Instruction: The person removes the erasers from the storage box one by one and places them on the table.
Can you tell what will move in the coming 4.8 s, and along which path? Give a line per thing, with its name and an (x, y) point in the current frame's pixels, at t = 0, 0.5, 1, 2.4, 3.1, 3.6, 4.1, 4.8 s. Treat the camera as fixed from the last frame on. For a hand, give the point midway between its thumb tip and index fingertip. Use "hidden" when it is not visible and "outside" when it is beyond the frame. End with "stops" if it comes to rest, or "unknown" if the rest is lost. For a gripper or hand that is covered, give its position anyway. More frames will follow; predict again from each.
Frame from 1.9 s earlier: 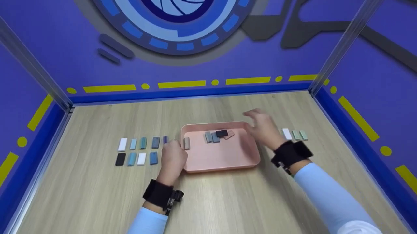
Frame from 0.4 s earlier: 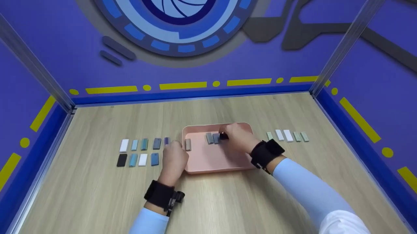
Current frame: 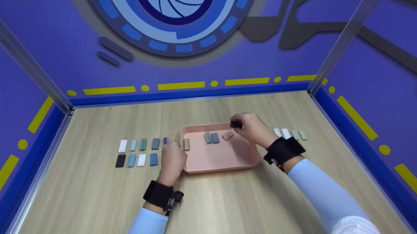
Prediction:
black eraser: (236, 125) (272, 112) (311, 127) (307, 150) stops
pink eraser: (227, 135) (227, 135) (227, 135) (227, 135) (227, 135) (224, 136) (224, 137) (236, 130)
right hand: (235, 128) (271, 114) (310, 129) (300, 138) (227, 138) (225, 138) (228, 142) (234, 135)

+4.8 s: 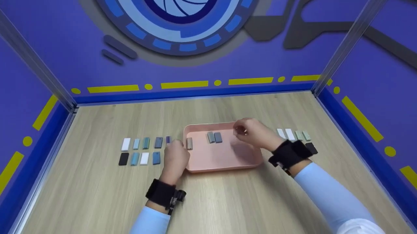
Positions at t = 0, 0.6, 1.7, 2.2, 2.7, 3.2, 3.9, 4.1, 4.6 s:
pink eraser: (240, 130) (287, 114) (296, 149) (295, 151) (297, 150) stops
right hand: (238, 135) (286, 117) (300, 151) (298, 149) (252, 132) (227, 142) (221, 144) (222, 144) (226, 147)

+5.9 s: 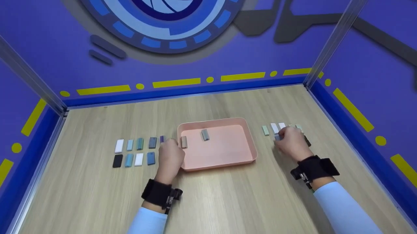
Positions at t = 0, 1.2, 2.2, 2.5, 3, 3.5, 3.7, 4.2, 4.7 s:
gray-green eraser: (205, 135) (205, 135) (203, 133) (208, 131) (217, 128) (227, 125) (240, 117) (264, 119) (270, 138)
right hand: (279, 140) (257, 127) (205, 135) (206, 133) (211, 137) (226, 128) (239, 119) (264, 121) (271, 140)

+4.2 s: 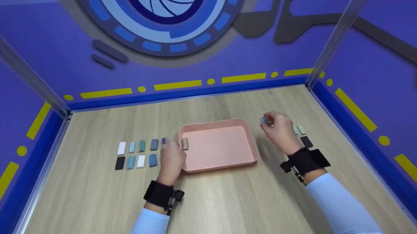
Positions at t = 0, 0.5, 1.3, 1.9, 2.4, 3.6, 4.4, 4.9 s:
gray-green eraser: (264, 120) (270, 139) (269, 140) (271, 143) (271, 143) (271, 143) hidden hidden
tan eraser: (185, 144) (185, 144) (185, 144) (185, 144) (185, 144) hidden (209, 124) (248, 116)
right hand: (264, 122) (272, 141) (272, 141) (216, 129) (191, 139) (193, 143) (209, 127) (247, 117)

